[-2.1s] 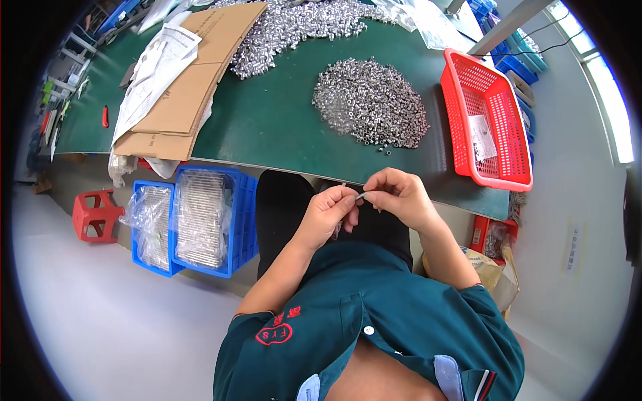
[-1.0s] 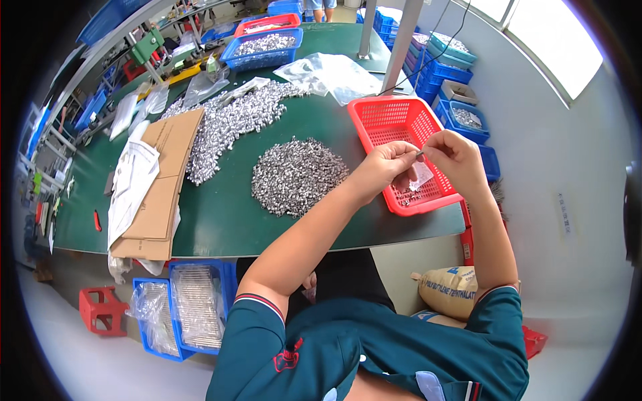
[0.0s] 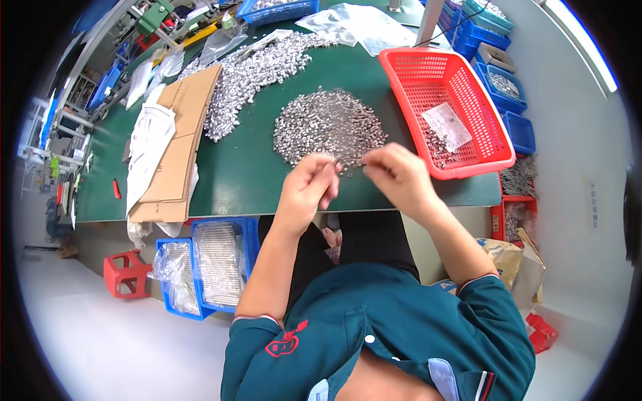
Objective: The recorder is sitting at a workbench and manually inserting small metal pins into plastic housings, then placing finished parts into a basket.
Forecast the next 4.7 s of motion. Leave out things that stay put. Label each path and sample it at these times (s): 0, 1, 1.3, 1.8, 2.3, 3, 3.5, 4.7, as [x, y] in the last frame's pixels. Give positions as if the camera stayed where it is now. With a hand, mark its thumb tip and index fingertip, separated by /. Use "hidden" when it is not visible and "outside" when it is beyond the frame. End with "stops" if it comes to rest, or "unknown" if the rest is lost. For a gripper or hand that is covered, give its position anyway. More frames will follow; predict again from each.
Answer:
thin metal pin: [335, 163] [326, 205] [324, 212] [327, 214] [328, 228] [316, 208] [326, 208] [334, 224]
left hand: [331, 167]/[338, 170] [322, 213]/[327, 215] [322, 216]/[328, 219] [323, 219]/[328, 217] [324, 230]/[331, 228] [309, 214]/[317, 220] [320, 216]/[327, 221] [328, 226]/[333, 229]
right hand: [370, 171]/[370, 162] [346, 190]/[347, 184] [330, 206]/[331, 203] [332, 209]/[333, 209] [333, 219]/[330, 224] [349, 180]/[347, 171] [347, 186]/[350, 185] [340, 214]/[341, 216]

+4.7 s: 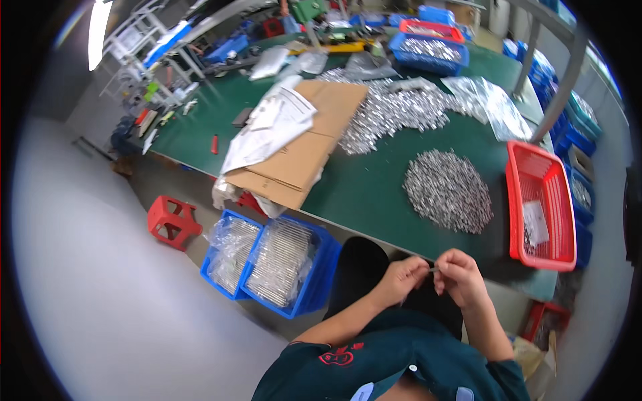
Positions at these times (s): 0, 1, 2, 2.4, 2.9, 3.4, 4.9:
thin metal pin: [432, 270] [420, 257] [425, 262] [428, 259] [422, 269] [428, 267] [433, 278]
small metal sleeve: hidden [448, 224] [432, 259] [434, 257] [425, 270] [434, 265] [440, 276]
left hand: [425, 269]/[426, 273] [413, 259]/[416, 267] [417, 263]/[419, 269] [420, 260]/[419, 266] [416, 270]/[419, 277] [422, 269]/[424, 272] [425, 279]/[425, 284]
right hand: [444, 263]/[442, 265] [452, 234]/[452, 226] [439, 255]/[435, 256] [438, 253]/[436, 254] [433, 271]/[432, 267] [440, 262]/[434, 264] [447, 268]/[437, 272]

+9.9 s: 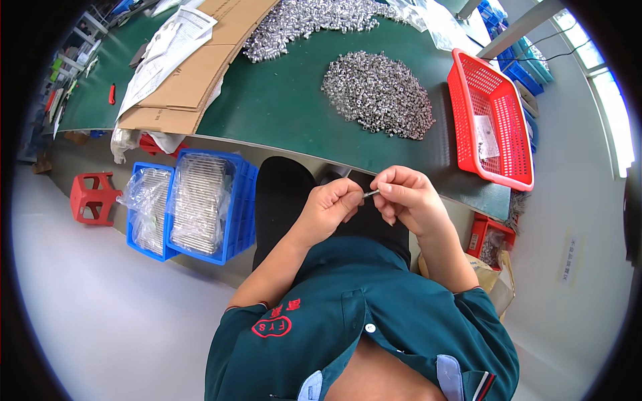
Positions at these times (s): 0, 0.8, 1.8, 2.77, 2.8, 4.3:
thin metal pin: [369, 193] [368, 200] [367, 194] [365, 194] [366, 195] [472, 115]
left hand: [359, 194]/[360, 202] [361, 198]/[362, 209] [359, 196]/[360, 202] [358, 193]/[359, 200] [359, 194]/[360, 202] [464, 114]/[466, 123]
right hand: [385, 182]/[376, 185] [376, 202]/[373, 197] [383, 185]/[378, 185] [377, 189]/[379, 184] [378, 191]/[380, 187] [490, 120]/[492, 114]

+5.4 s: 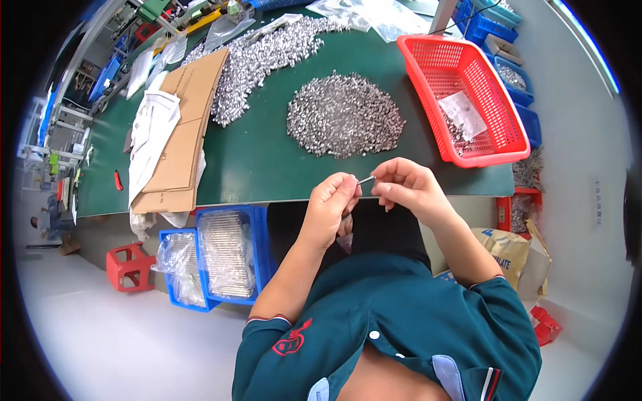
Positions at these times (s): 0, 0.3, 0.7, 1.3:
thin metal pin: [365, 180] [349, 213] [351, 198] [357, 234]
small metal sleeve: [375, 180] [351, 211] [358, 197] [361, 234]
left hand: [353, 178]/[358, 195] [338, 201]/[346, 219] [338, 197]/[342, 208] [350, 232]/[351, 247]
right hand: [381, 185]/[375, 177] [354, 215]/[352, 208] [357, 207]/[357, 200] [366, 230]/[360, 233]

